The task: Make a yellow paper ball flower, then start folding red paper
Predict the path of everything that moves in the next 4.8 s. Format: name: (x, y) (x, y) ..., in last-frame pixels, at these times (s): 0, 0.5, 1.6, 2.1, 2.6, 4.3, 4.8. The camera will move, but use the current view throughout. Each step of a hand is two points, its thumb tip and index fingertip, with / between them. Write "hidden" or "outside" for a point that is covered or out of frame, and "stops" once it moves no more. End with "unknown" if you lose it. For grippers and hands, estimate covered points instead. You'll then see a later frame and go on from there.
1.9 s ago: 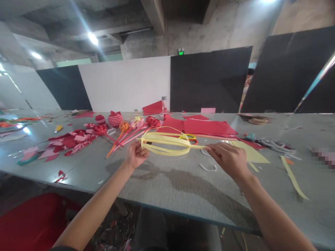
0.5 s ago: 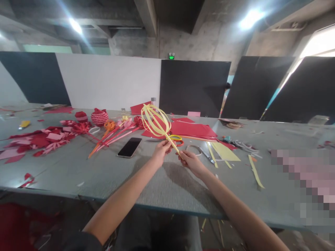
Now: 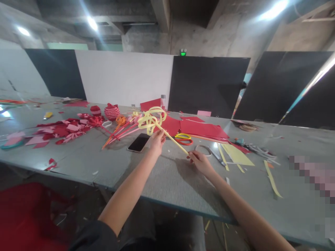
yellow paper ball flower on a stem: (159, 127) (156, 125) (160, 117) (179, 125) (198, 133) (131, 110) (140, 116)
left hand: (161, 128)/(163, 129) (164, 128)/(161, 130) (168, 124)/(165, 124) unknown
right hand: (188, 153)/(187, 157) (189, 153)/(188, 155) (193, 157)/(195, 156) unknown

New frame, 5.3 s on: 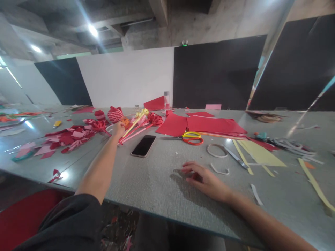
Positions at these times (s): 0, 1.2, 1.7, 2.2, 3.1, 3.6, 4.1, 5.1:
red paper sheet: (216, 126) (216, 126) (216, 126) (216, 126) (216, 126) (216, 126) (209, 124) (206, 121)
curled white backing strip: (219, 172) (219, 172) hidden hidden outside hidden hidden hidden
short white backing strip: (256, 195) (256, 195) hidden hidden outside hidden hidden hidden
narrow yellow paper strip: (243, 157) (243, 157) (243, 157) (243, 157) (251, 157) (263, 168) (263, 168) hidden
left hand: (127, 121)/(124, 119) (182, 149)/(181, 142) (297, 216)/(271, 181) (295, 178)/(298, 190) (265, 171)/(249, 161) (214, 146)/(209, 140) (200, 148)/(196, 143) (175, 149)/(165, 129)
right hand: (188, 180)/(182, 174) (230, 163)/(226, 153) (273, 159)/(259, 154) (243, 155)/(240, 152) outside (248, 163)/(246, 164) (200, 127)/(201, 125) (224, 142)/(222, 139)

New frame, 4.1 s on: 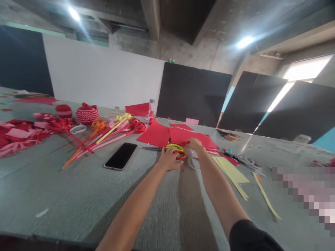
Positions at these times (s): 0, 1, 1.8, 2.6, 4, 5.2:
red paper sheet: (192, 138) (190, 136) (166, 199) (164, 188) (167, 178) (165, 178)
left hand: (183, 162)/(179, 155) (162, 162)/(156, 141) outside/(157, 243) outside (161, 221)/(156, 232) (157, 219)/(157, 218)
right hand: (183, 140)/(184, 137) (205, 157)/(203, 154) (198, 185)/(188, 187) (192, 217)/(187, 221) (184, 209)/(191, 209) (185, 209)/(191, 206)

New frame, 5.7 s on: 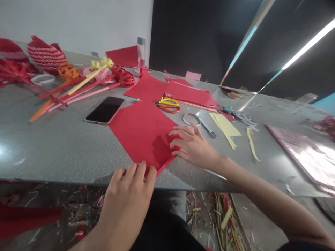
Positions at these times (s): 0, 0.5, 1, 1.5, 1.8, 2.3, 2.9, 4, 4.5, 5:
red paper sheet: (147, 132) (152, 136) (142, 142) (143, 142) (143, 142) (141, 141) (143, 140) (129, 133) (130, 129) (131, 131)
left hand: (141, 181)/(151, 172) (174, 194)/(179, 181) (189, 167)/(193, 165) (182, 182)/(194, 171) (181, 179)/(193, 166) (180, 185)/(194, 175) (180, 205)/(198, 189) unknown
right hand: (172, 152)/(172, 148) (184, 149)/(186, 140) (187, 147)/(185, 130) (186, 147)/(184, 130) (185, 142)/(181, 127) (180, 140)/(178, 127) (180, 139)/(179, 125) (166, 138)/(170, 137) (165, 138)/(167, 134) (167, 133)/(171, 130)

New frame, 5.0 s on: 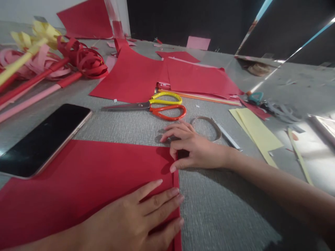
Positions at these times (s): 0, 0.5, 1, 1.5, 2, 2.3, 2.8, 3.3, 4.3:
red paper sheet: (99, 188) (94, 187) (95, 185) (94, 187) (84, 188) (96, 191) (102, 171) (103, 159) (104, 161)
left hand: (156, 246)/(191, 230) outside/(189, 209) outside/(191, 211) outside/(191, 209) outside/(189, 195) (177, 184)/(184, 164) (171, 169)/(176, 144) (174, 173)/(177, 145) (177, 174)/(177, 146)
right hand: (170, 174)/(176, 160) (169, 170)/(174, 154) (166, 160)/(174, 150) (164, 155)/(170, 136) (181, 135)/(177, 134) (182, 168)/(172, 154) (182, 177)/(173, 154) (183, 176)/(174, 153) (183, 175)/(175, 149)

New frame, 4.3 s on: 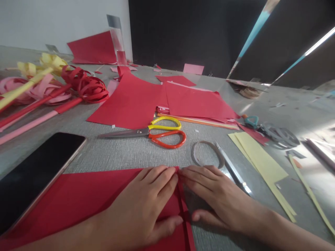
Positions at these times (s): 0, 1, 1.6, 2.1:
red paper sheet: (97, 206) outside outside outside
left hand: (182, 221)/(180, 180) (177, 175)/(178, 175) (186, 209)/(181, 170) (199, 237)/(181, 163)
right hand: (189, 223)/(177, 183) (181, 179)/(184, 176) outside/(191, 224) outside

